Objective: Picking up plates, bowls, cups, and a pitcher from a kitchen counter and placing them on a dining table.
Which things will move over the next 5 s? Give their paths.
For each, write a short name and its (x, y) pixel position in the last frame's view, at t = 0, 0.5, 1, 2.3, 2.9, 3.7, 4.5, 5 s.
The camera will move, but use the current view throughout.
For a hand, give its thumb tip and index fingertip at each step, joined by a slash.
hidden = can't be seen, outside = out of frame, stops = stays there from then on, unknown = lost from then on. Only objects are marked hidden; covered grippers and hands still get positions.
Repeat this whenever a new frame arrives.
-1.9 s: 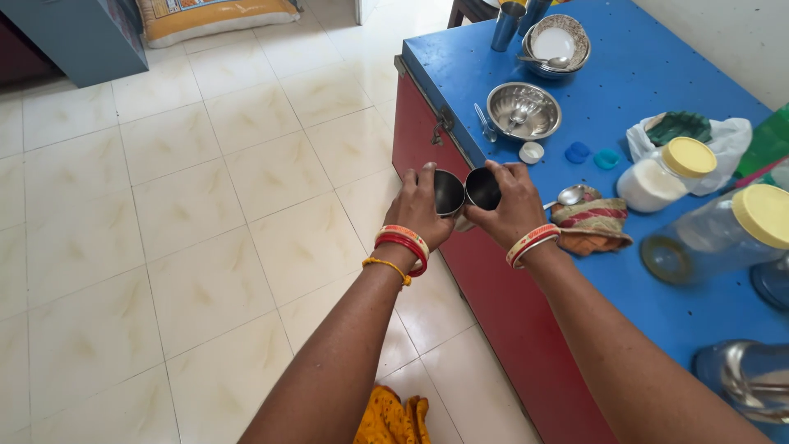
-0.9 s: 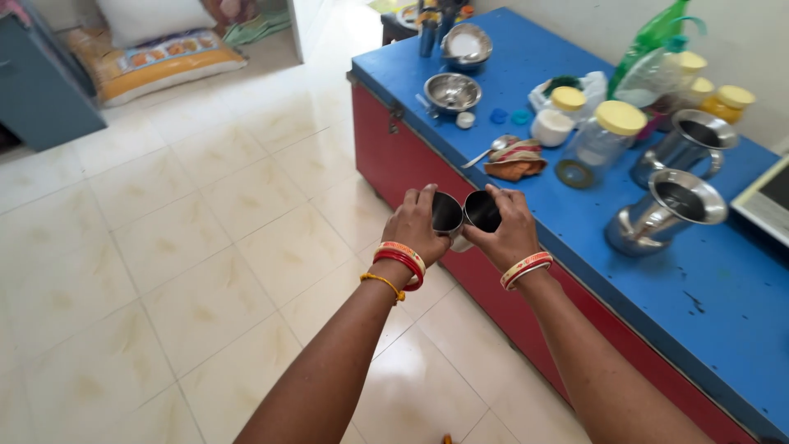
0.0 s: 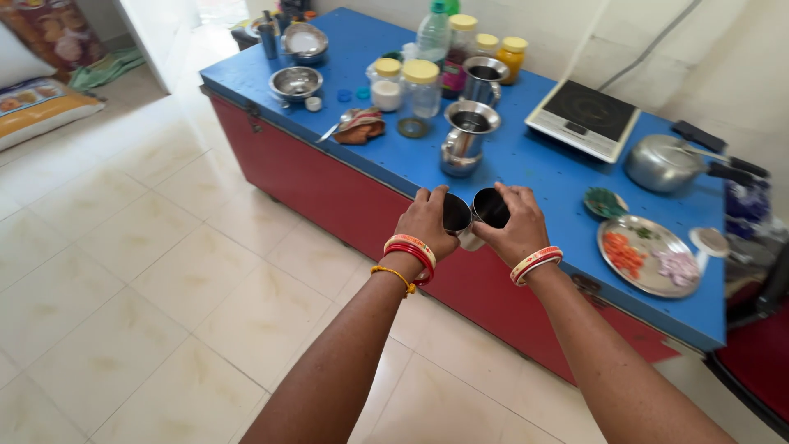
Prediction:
steel tumbler: (454, 217) (595, 263) (713, 324) outside outside hidden hidden hidden
steel tumbler: (487, 213) (645, 273) (782, 354) outside outside hidden hidden hidden
left hand: (453, 242)/(443, 187) (582, 288)/(585, 225) (686, 341)/(698, 278) outside outside outside unknown
right hand: (473, 229)/(500, 183) (611, 280)/(661, 239) (721, 346)/outside outside outside outside unknown

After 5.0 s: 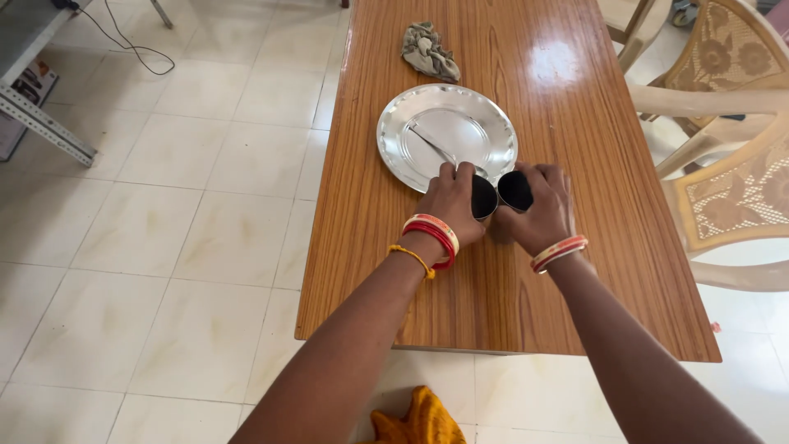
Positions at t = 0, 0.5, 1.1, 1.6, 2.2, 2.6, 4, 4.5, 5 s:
steel tumbler: (482, 199) (500, 199) (428, 133) (428, 133) hidden hidden hidden hidden hidden
steel tumbler: (513, 195) (532, 186) (475, 138) (475, 138) hidden hidden hidden hidden hidden
left hand: (479, 226)/(470, 173) (511, 184)/(505, 124) (403, 128)/(378, 77) (262, 164)/(227, 139) (20, 383)/outside outside unknown
right hand: (500, 210)/(518, 168) (523, 165)/(539, 125) (397, 89)/(390, 59) (233, 135)/(218, 114) outside outside unknown

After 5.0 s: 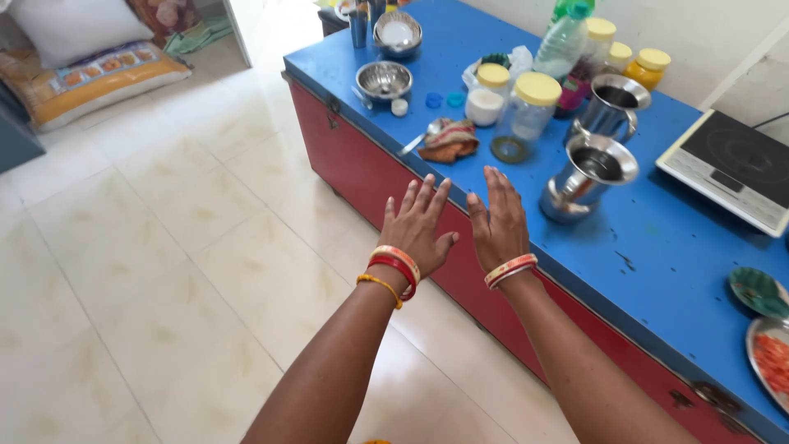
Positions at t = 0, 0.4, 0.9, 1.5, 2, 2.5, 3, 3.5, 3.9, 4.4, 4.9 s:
long steel spoon: (422, 137) (422, 137) (422, 137) (422, 137) (422, 137) (422, 137) (422, 137) (422, 137) (455, 127) (475, 161) (469, 119)
left hand: (455, 236)/(444, 178) (397, 168)/(384, 124) (356, 116)/(350, 93) (352, 66)/(356, 49) (362, 47)/(366, 40) (376, 85)/(383, 81) (385, 105)/(385, 89) (400, 102)/(405, 93) (436, 125)/(444, 120) (453, 147)/(459, 142) (423, 115)/(433, 103)
right hand: (471, 195)/(489, 168) (408, 140)/(431, 113) (378, 101)/(374, 86) (368, 68)/(369, 55) (399, 60)/(403, 54) (403, 89)/(406, 86) (402, 122)/(408, 118) (418, 113)/(421, 110) (466, 152)/(471, 142) (476, 185)/(483, 185) (472, 147)/(481, 148)

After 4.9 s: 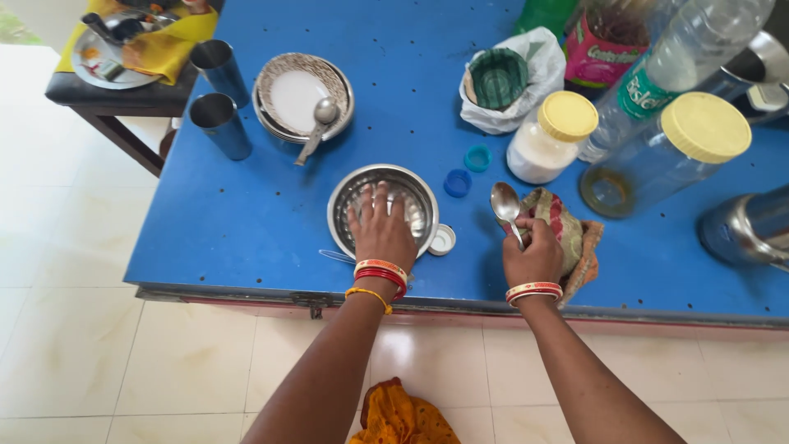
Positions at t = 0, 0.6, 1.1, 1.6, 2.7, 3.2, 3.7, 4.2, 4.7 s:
fluted steel bowl: (382, 212) (382, 212) (375, 214) (369, 202) (364, 248) (380, 267) (436, 272) (494, 286) (583, 309)
steel spoon: (338, 248) (338, 248) (360, 234) (352, 223) (341, 368) (382, 413) (504, 418) outside outside
long steel spoon: (512, 220) (395, 248) (384, 241) (379, 227) (373, 339) (412, 376) (513, 380) (616, 415) outside
left hand: (402, 226)/(399, 196) (354, 250)/(355, 220) (321, 232)/(310, 212) (316, 221)/(307, 214) (285, 298)/(271, 295) (312, 334)/(305, 336) (400, 343)/(387, 346) (471, 368)/(454, 352) (587, 403)/(564, 380)
right hand: (513, 236)/(519, 226) (411, 242)/(409, 241) (421, 220)/(421, 205) (411, 202)/(411, 189) (416, 273)/(418, 260) (446, 298)/(444, 282) (522, 299)/(516, 285) (609, 329)/(596, 308) (741, 383)/(725, 360)

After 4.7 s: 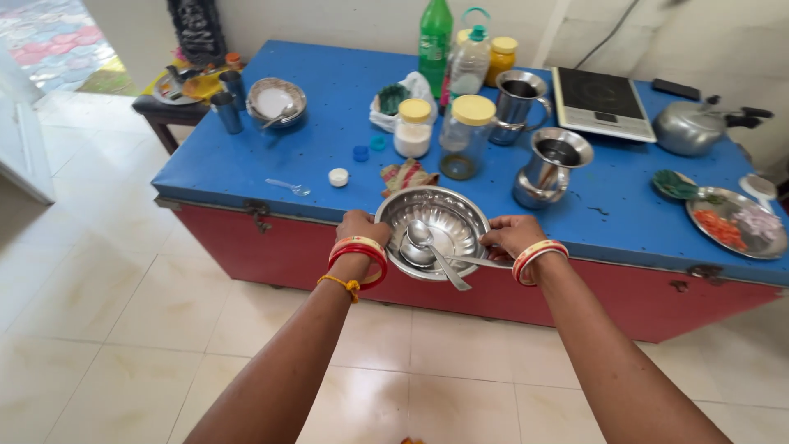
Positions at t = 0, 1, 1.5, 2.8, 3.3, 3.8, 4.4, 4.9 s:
fluted steel bowl: (433, 232) (745, 284) outside outside outside outside outside outside
steel spoon: (435, 252) (701, 301) outside outside outside outside outside outside
long steel spoon: (455, 258) outside outside outside outside outside outside outside
left hand: (382, 231)/(377, 227) (648, 269)/(637, 260) outside/(775, 275) outside outside outside outside outside
right hand: (481, 238)/(480, 231) (766, 299)/(760, 290) outside outside outside outside outside outside

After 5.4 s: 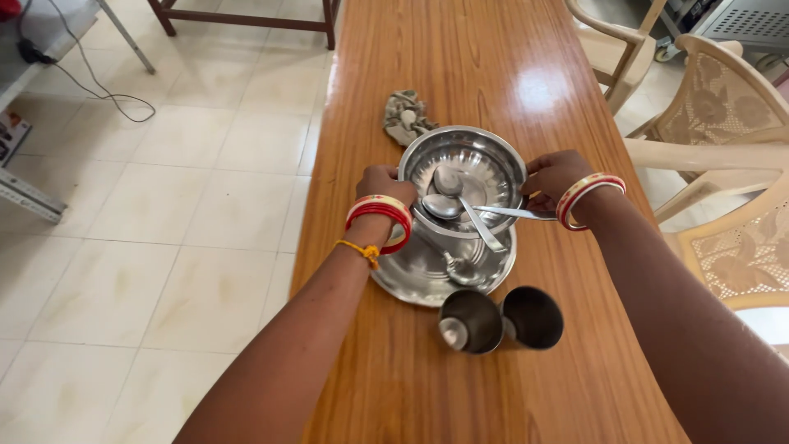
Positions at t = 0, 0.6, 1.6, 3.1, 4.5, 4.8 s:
fluted steel bowl: (462, 180) outside outside hidden hidden hidden
steel spoon: (466, 206) (490, 16) hidden hidden hidden hidden
long steel spoon: (483, 208) (504, 5) outside hidden hidden hidden
left hand: (410, 190)/(409, 183) outside outside (153, 266)/(144, 268) outside outside
right hand: (524, 187)/(520, 179) (544, 2)/outside outside (131, 259)/(120, 263) outside outside

